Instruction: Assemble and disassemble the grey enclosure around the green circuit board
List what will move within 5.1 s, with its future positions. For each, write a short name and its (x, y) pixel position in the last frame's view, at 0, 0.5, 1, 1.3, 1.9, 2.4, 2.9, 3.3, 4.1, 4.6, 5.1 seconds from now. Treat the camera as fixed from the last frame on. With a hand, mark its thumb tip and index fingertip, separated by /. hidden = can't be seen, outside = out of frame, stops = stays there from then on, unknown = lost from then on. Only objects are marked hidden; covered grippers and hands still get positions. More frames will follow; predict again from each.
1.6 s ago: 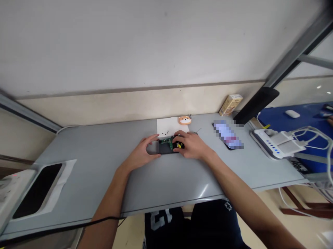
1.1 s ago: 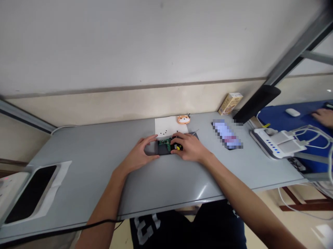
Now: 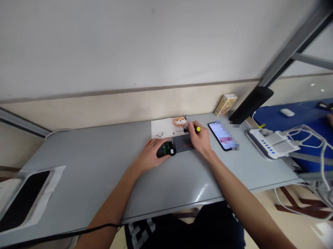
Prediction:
black and yellow screwdriver: (189, 129) (187, 131) (188, 130) (187, 131) (187, 130) (185, 131) (185, 133) stops
left hand: (169, 155)/(170, 139) (169, 155)/(170, 140) (169, 155)/(170, 140) (169, 155)/(170, 140) (169, 155)/(169, 140) (169, 155)/(170, 140) (163, 144)/(163, 139) (164, 145)/(164, 145) (165, 146)/(165, 146) (164, 146)/(166, 146) (169, 149)/(168, 141)

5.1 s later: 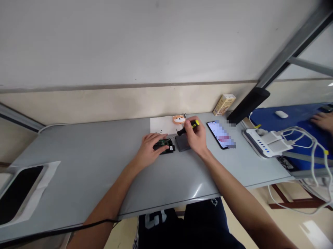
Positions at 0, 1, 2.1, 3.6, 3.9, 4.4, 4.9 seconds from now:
black and yellow screwdriver: (184, 130) (179, 130) (179, 130) (177, 124) (175, 126) (176, 125) (178, 127)
left hand: (168, 146)/(168, 138) (167, 151)/(169, 137) (168, 151)/(167, 146) stops
right hand: (186, 120)/(185, 125) (172, 124)/(176, 128) (172, 124)/(177, 129) (171, 119)/(169, 117) (180, 113)/(174, 119) (182, 113)/(175, 118) (185, 112)/(176, 118)

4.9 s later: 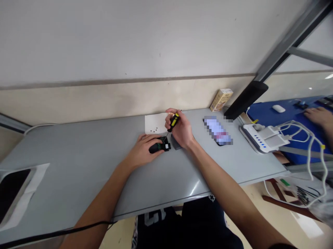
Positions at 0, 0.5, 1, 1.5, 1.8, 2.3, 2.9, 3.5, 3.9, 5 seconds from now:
right hand: (178, 109)/(170, 115) (178, 109)/(169, 117) (177, 110)/(169, 118) (175, 111)/(172, 119) (173, 114)/(172, 119) (174, 113)/(172, 118) (174, 113)/(174, 118) (172, 115)/(174, 120) (179, 109)/(170, 115) (178, 110)/(170, 120)

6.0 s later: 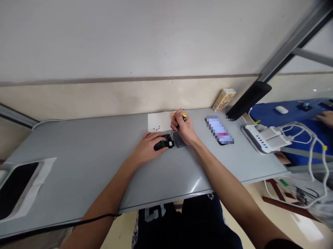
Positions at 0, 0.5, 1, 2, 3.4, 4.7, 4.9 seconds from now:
black and yellow screwdriver: (180, 124) (179, 124) (178, 125) (181, 121) (180, 121) (174, 126) (173, 127)
left hand: (167, 147)/(167, 142) (166, 147)/(167, 142) (166, 147)/(167, 142) (160, 138)/(160, 134) (159, 137)/(157, 138) (157, 140)/(156, 141) (153, 136)/(153, 135)
right hand: (180, 109)/(177, 117) (181, 109)/(176, 115) (180, 109)/(178, 120) (190, 104)/(183, 117) (187, 106)/(181, 119) (178, 111)/(174, 123) (178, 112)/(174, 123)

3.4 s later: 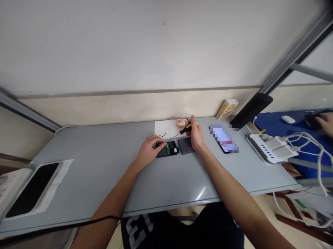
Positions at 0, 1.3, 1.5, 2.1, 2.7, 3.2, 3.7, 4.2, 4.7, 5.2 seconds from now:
black and yellow screwdriver: (185, 129) (180, 134) (179, 134) (176, 135) (166, 130) (165, 131) (167, 129) stops
right hand: (192, 115)/(186, 127) (184, 120)/(180, 131) (184, 121)/(180, 131) (179, 124)/(177, 133) (161, 117)/(163, 125) (169, 117)/(163, 121) (172, 116)/(165, 120) stops

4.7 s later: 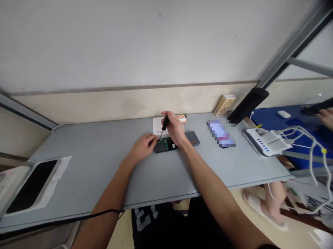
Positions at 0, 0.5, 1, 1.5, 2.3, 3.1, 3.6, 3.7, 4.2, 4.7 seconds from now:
grey enclosure base tray: (165, 147) (165, 146) (165, 147) (165, 147) (164, 148) (159, 147) (171, 145) stops
grey enclosure cover: (191, 139) (191, 139) (191, 139) (191, 139) (179, 144) (172, 144) (171, 141) (171, 140) (171, 138) (171, 138)
black and yellow screwdriver: (165, 124) (165, 124) (163, 126) (172, 121) (189, 142) (194, 114) (180, 125) (180, 125) (184, 123) (183, 127)
left hand: (158, 139)/(159, 142) (158, 139)/(159, 142) (158, 141)/(160, 141) (158, 143)/(160, 139) (162, 155)/(161, 139) (166, 153)/(166, 139) (160, 142)/(164, 141) (160, 140)/(163, 140) (160, 139)/(162, 139) (161, 143)/(162, 137)
right hand: (170, 112)/(165, 116) (170, 112)/(165, 116) (161, 119)/(161, 119) (172, 115)/(167, 112) (185, 152)/(178, 139) (207, 104)/(193, 110) (183, 117)/(180, 124) (183, 118)/(180, 124) (189, 115)/(183, 122) (187, 115)/(183, 126)

